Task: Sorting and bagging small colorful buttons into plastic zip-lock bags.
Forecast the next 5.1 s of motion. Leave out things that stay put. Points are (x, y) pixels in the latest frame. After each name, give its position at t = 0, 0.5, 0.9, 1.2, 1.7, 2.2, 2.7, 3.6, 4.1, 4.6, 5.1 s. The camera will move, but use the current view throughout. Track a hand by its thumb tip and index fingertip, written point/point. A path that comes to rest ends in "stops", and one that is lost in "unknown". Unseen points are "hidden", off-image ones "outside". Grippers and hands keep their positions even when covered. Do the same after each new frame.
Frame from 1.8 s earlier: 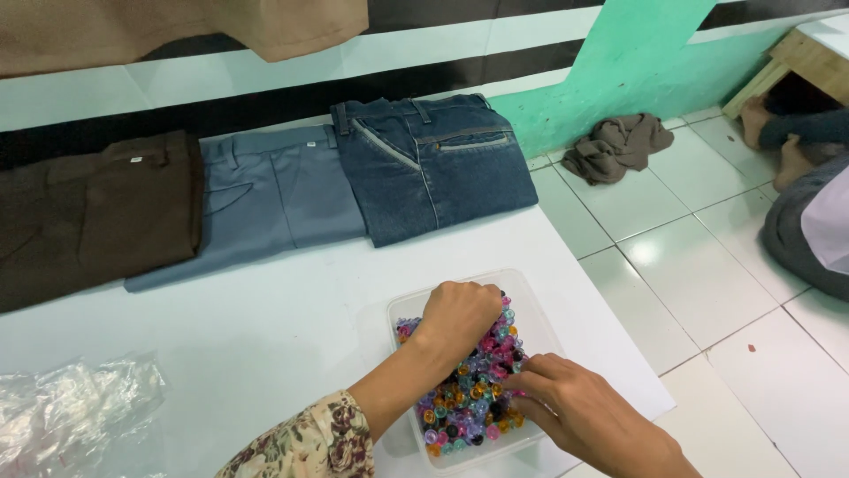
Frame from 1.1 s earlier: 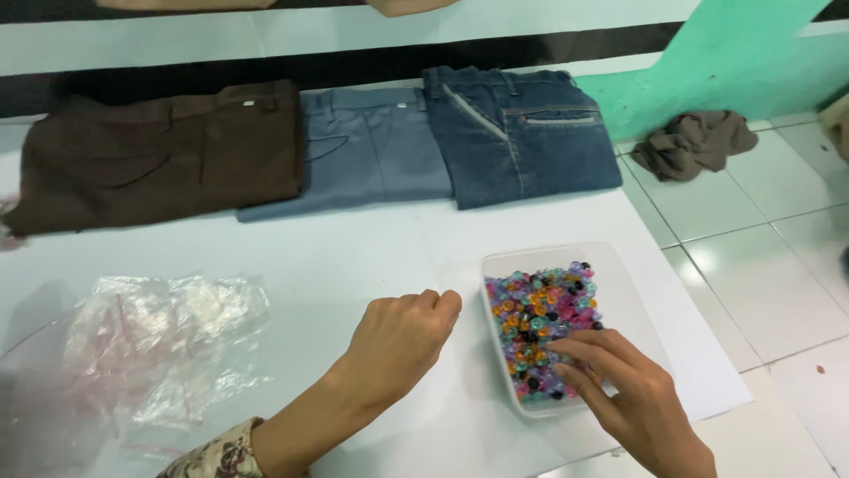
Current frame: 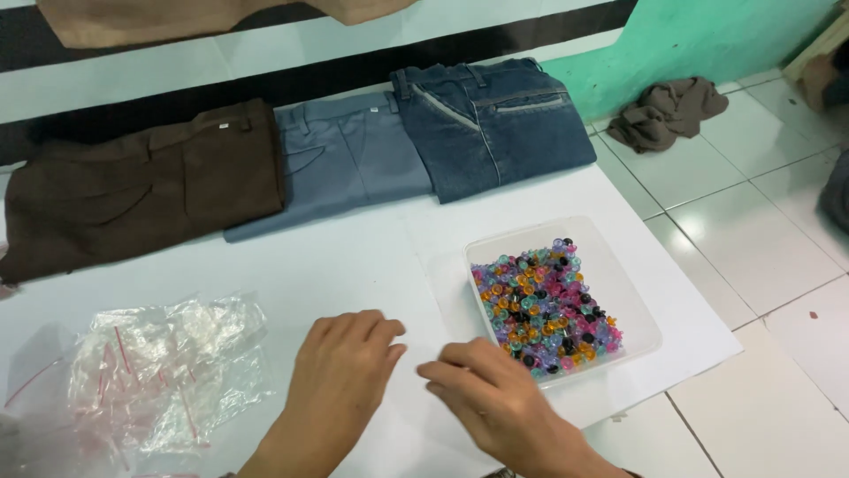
purple translucent button: (394, 350) (379, 339) stops
purple translucent button: hidden hidden hidden (379, 359) (370, 376) hidden hidden (366, 376) stops
purple translucent button: hidden hidden hidden hidden hidden hidden hidden hidden (435, 359) (403, 386) (373, 410)
left hand: (400, 347)/(399, 330) (503, 336)/(506, 345) (493, 312)/(509, 313) (392, 367)/(375, 359) (381, 380)/(361, 374) (370, 369)/(357, 360) (484, 335)/(480, 328) (502, 332)/(501, 336) (438, 364)/(426, 362) (372, 409)/(364, 415) (375, 416)/(368, 403)
right hand: (433, 385)/(425, 369) (557, 343)/(539, 341) (550, 333)/(543, 325) (509, 351)/(500, 340) (386, 374)/(372, 364) (387, 379)/(376, 366) (520, 328)/(512, 314) (542, 305)/(530, 290) (530, 316)/(525, 297) (396, 399)/(391, 385) (398, 408)/(386, 393)

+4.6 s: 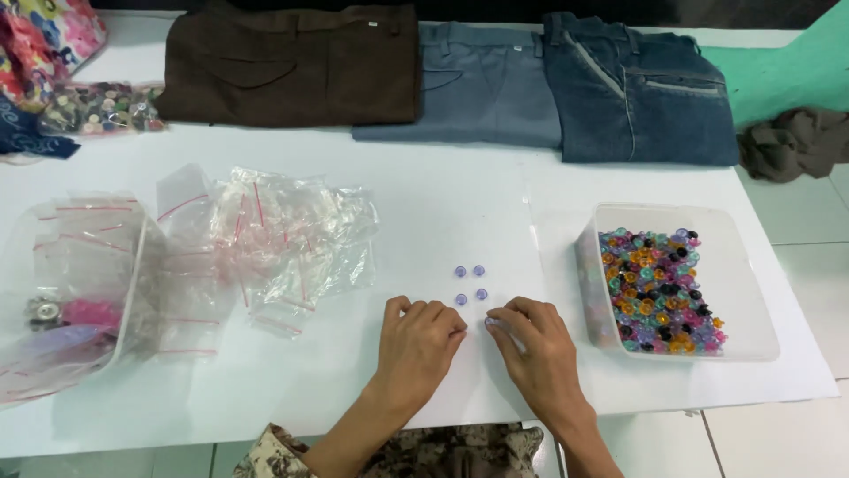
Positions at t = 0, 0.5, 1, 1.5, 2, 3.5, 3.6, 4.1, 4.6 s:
purple translucent button: (502, 316) (464, 330) stops
left hand: (460, 329)/(456, 331) (469, 335)/(465, 322) (588, 294)/(604, 294) (615, 292)/(606, 294) (606, 284)/(602, 289) (482, 344)/(474, 332) (501, 334)/(497, 327) (588, 281)/(607, 295) (627, 246)/(638, 243)
right hand: (493, 326)/(493, 312) (498, 333)/(494, 315) (645, 316)/(647, 303) (644, 316)/(646, 322) (639, 300)/(637, 309) (522, 369)/(518, 348) (562, 372)/(559, 351) (695, 299)/(683, 284) (636, 288)/(644, 277)

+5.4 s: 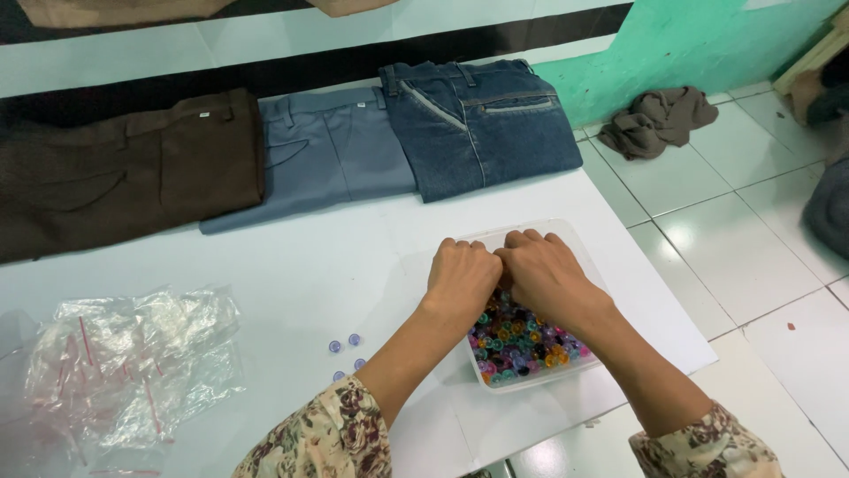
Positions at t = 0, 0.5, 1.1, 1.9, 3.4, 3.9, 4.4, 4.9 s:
purple translucent button: hidden hidden (386, 312) (343, 323) hidden hidden hidden hidden
small clear zip-lock bag with red seal: hidden hidden hidden hidden (238, 333) (286, 322) (286, 328) (287, 330)
left hand: (467, 276)/(473, 273) (480, 270)/(479, 268) (332, 319)/(332, 318) (324, 328)/(324, 324) (210, 344)/(233, 328) (293, 313)/(281, 320) (277, 320)/(275, 335) (314, 348)/(295, 290)
right hand: (523, 275)/(509, 274) (513, 283)/(509, 281) (393, 318)/(383, 309) (347, 320)/(344, 315) (285, 344)/(284, 350) (292, 337)/(281, 316) (271, 370)/(271, 345) (293, 345)/(287, 348)

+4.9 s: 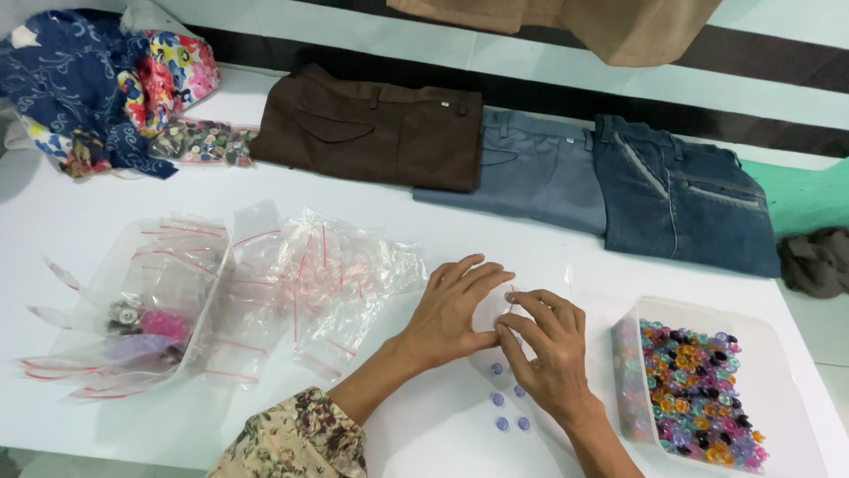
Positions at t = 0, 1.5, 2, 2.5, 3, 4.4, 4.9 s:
purple translucent button: (516, 367) (516, 367) (516, 367) (516, 367) (516, 367) (516, 367) (518, 326)
small clear zip-lock bag with red seal: (495, 308) (480, 307) (479, 312) (477, 309) (469, 293) (469, 293) (476, 305)
left hand: (505, 333)/(510, 278) (493, 338)/(494, 293) (495, 342)/(500, 302) (493, 340)/(499, 296) (484, 325)/(485, 277) (486, 326)/(488, 278) (490, 337)/(494, 290)
right hand: (503, 323)/(499, 324) (508, 321)/(508, 306) (509, 324)/(514, 302) (519, 326)/(524, 302) (499, 351)/(493, 335) (513, 371)/(508, 343) (514, 337)/(510, 317)

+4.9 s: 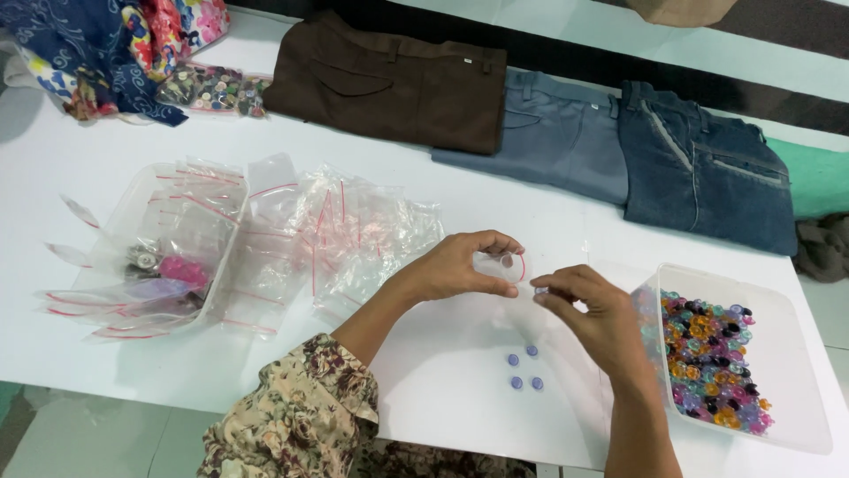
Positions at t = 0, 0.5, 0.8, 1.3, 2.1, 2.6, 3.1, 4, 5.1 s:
small clear zip-lock bag with red seal: (500, 267) (510, 279) (502, 265) (490, 246) (508, 283) (500, 270) (501, 273) (501, 275) (505, 267)
left hand: (515, 298)/(519, 253) (524, 314)/(528, 270) (518, 297)/(521, 253) (505, 271)/(507, 236) (525, 316)/(527, 273) (517, 298)/(523, 263) (515, 302)/(523, 266) (516, 307)/(522, 266) (502, 227)/(544, 251)
right hand: (537, 300)/(534, 280) (541, 292)/(540, 274) (548, 303)/(546, 284) (516, 365)/(505, 364) (543, 295)/(546, 272) (525, 357)/(525, 322) (520, 377)/(512, 372) (529, 283)/(532, 268) (514, 284)/(520, 282)

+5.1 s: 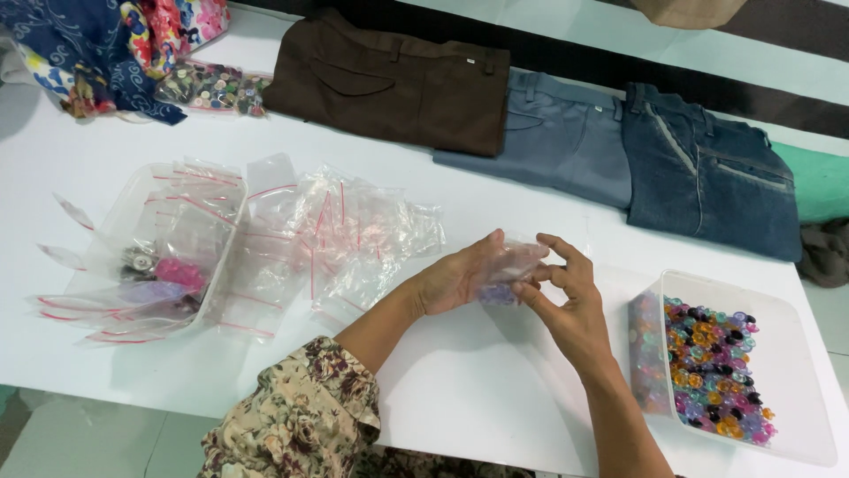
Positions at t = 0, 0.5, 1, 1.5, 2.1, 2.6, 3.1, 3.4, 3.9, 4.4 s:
small clear zip-lock bag with red seal: (507, 271) (543, 250) (549, 252) (542, 255) (537, 257) (532, 268) (533, 272) (535, 273) (522, 272) (522, 275)
left hand: (504, 230)/(546, 254) (520, 285)/(520, 266) (525, 292)/(525, 277) (526, 277)/(523, 271) (527, 276)/(524, 269) (525, 277)/(519, 273) (528, 287)/(523, 281) (531, 292)/(524, 286) (524, 272)/(520, 262) (521, 269)/(520, 259)
right hand: (515, 288)/(522, 285) (538, 271)/(538, 266) (540, 270)/(541, 278) (525, 275)/(528, 275) (527, 275)/(529, 276) (528, 271)/(529, 268) (545, 266)/(546, 265) (540, 269)/(540, 266) (514, 285)/(519, 276) (505, 297)/(510, 288)

